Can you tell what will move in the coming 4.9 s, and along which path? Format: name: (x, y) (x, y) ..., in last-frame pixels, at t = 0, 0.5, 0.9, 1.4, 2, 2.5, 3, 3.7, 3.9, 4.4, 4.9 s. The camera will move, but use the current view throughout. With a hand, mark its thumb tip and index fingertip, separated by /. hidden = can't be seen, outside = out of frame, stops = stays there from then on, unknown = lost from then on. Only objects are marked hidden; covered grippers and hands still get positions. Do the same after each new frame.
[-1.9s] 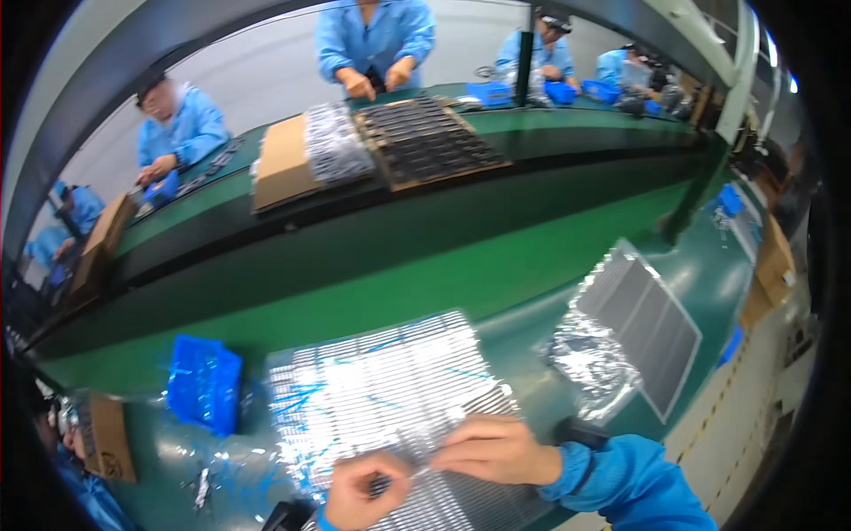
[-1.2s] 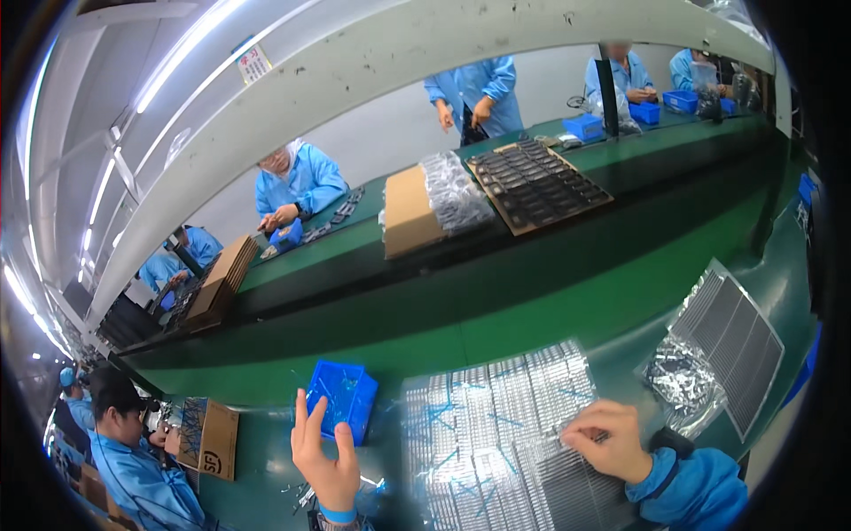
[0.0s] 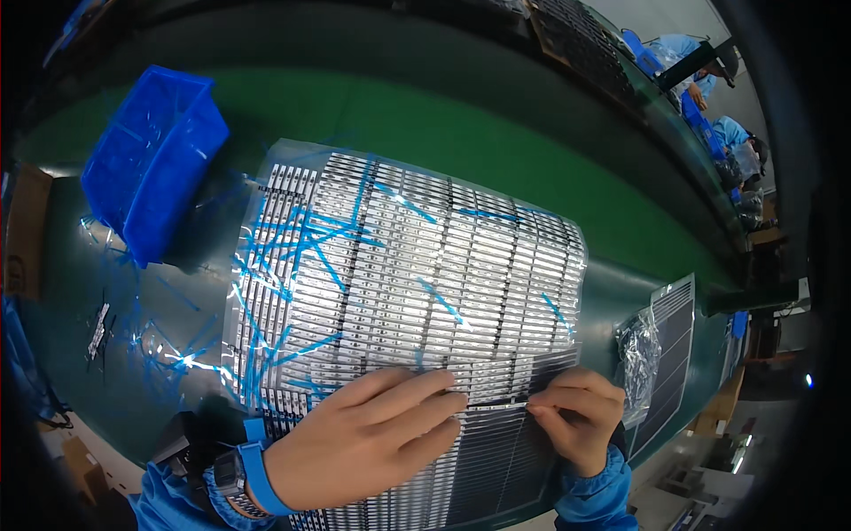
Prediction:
left hand: (429, 449)/(451, 429) (431, 452)/(454, 431) (428, 449)/(452, 429) (436, 441)/(463, 411) (431, 450)/(478, 400) (451, 446)/(494, 405) (428, 443)/(444, 424) (455, 436)/(475, 415) (557, 472)/(576, 457) (202, 366)/(192, 334) (91, 338)/(86, 324)
right hand: (525, 408)/(533, 396) (525, 410)/(531, 397) (524, 406)/(529, 394) (516, 408)/(522, 394) (512, 407)/(518, 394) (519, 394)/(528, 377) (520, 389)/(530, 375) (515, 401)/(529, 386) (521, 390)/(530, 385) (558, 377)/(567, 373) (527, 381)/(537, 377)

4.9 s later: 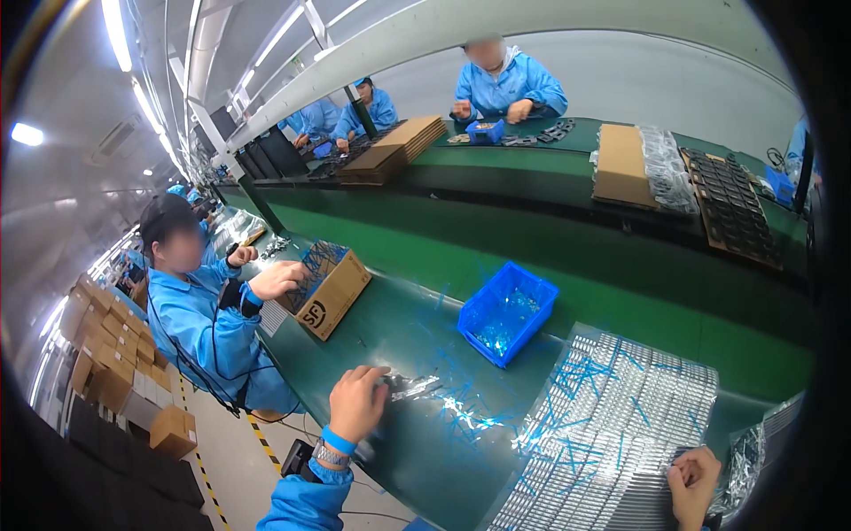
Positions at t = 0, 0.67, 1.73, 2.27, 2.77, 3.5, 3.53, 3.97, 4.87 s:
thin silver adhesive strip: hidden (389, 364) (629, 479) (624, 485) (625, 487) (635, 486) (637, 479) (630, 480) (646, 469)
left hand: (386, 388)/(387, 378) (380, 364)/(381, 365) (624, 482)/(627, 474) (619, 487)/(622, 478) (619, 491)/(620, 484) (617, 494)/(618, 487) (616, 490)/(617, 485) (610, 489)/(607, 488) (742, 428)/(754, 412)
right hand: (668, 475)/(674, 472) (641, 439)/(642, 428) (626, 483)/(634, 474) (624, 491)/(632, 481) (629, 488)/(632, 481) (627, 491)/(631, 484) (631, 488)/(636, 480) (633, 484)/(642, 470) unknown

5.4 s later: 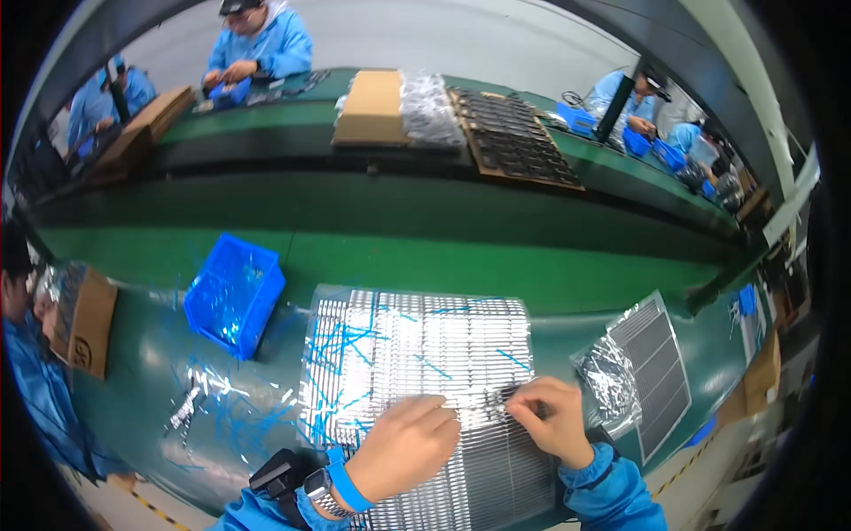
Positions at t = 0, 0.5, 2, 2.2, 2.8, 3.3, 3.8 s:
thin silver adhesive strip: (484, 410) (489, 439) stops
left hand: (445, 440)/(449, 429) (445, 455)/(452, 442) (448, 457)/(453, 446) (446, 458)/(452, 447) (446, 464)/(463, 450) (447, 461)/(466, 444) (448, 457)/(479, 434)
right hand: (510, 409)/(511, 403) (515, 436)/(516, 426) (513, 437)/(513, 427) (512, 436)/(513, 426) (509, 437)/(509, 427) (503, 440)/(504, 428) (502, 436)/(502, 426)

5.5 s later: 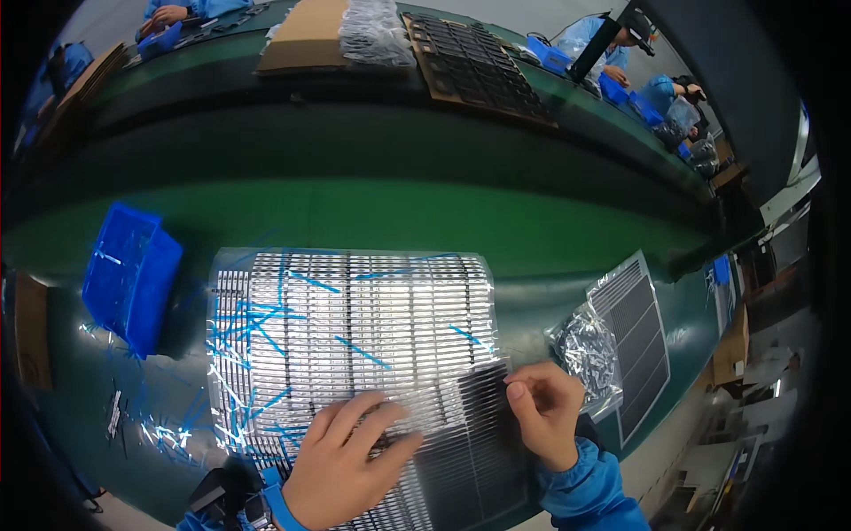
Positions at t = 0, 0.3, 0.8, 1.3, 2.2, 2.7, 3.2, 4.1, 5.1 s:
left hand: (478, 449)/(491, 431) (382, 454)/(387, 438) (135, 427)/(128, 419) (116, 408)/(115, 408) (113, 401)/(114, 373) (114, 402)/(119, 379) (97, 396)/(92, 394) (231, 521)/(188, 502) (258, 478)/(245, 470)
right hand: (510, 385)/(513, 377) (493, 377)/(495, 377) (514, 362)/(518, 361) (495, 372)/(501, 364) (490, 381)/(496, 377) (489, 384)/(498, 377) (487, 380)/(495, 376) (500, 379)/(506, 377) (509, 394)/(515, 385)

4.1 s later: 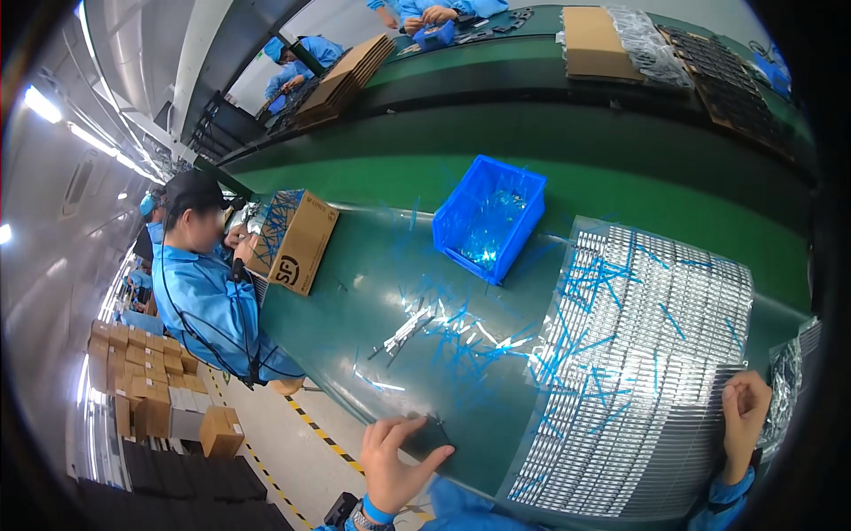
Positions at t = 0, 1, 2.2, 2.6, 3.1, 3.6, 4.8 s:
thin silver adhesive strip: (437, 426) hidden (668, 408) (667, 403) (668, 406) (636, 410) (669, 399)
left hand: (448, 448)/(421, 419) (560, 398)/(564, 384) (653, 416)/(668, 401) (657, 408)/(660, 398) (657, 407)/(660, 400) (519, 431)/(521, 429) (588, 390)/(584, 379)
right hand: (728, 386)/(731, 387) (737, 388)/(743, 383) (666, 416)/(673, 410) (671, 412)/(674, 401) (671, 411)/(674, 400) (655, 414)/(654, 406) (674, 403)/(682, 389)

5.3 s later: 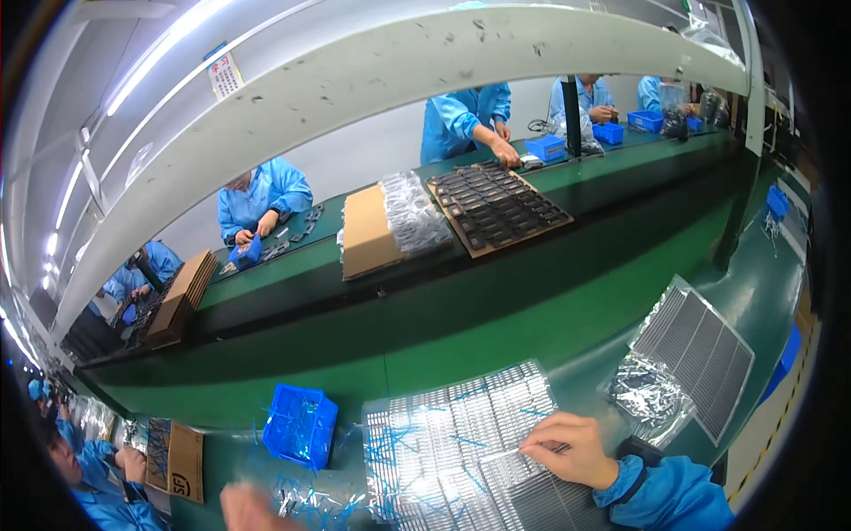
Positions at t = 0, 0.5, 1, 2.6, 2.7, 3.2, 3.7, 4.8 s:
thin silver adhesive strip: (501, 454) (494, 451) (522, 449) (533, 500) (532, 500) (531, 502) (530, 500) (547, 465)
left hand: (342, 487)/(332, 468) (451, 485)/(452, 475) (497, 509)/(502, 496) (513, 514)/(506, 513) (512, 514)/(507, 513) (513, 516)/(508, 514) (515, 515)/(508, 511) (510, 512)/(499, 510)
right hand: (523, 450)/(523, 445) (516, 443)/(514, 434) (559, 438)/(559, 431) (548, 497)/(547, 482) (548, 498)/(546, 484) (549, 501)/(541, 490) (550, 499)/(543, 487) (568, 462)/(568, 453)

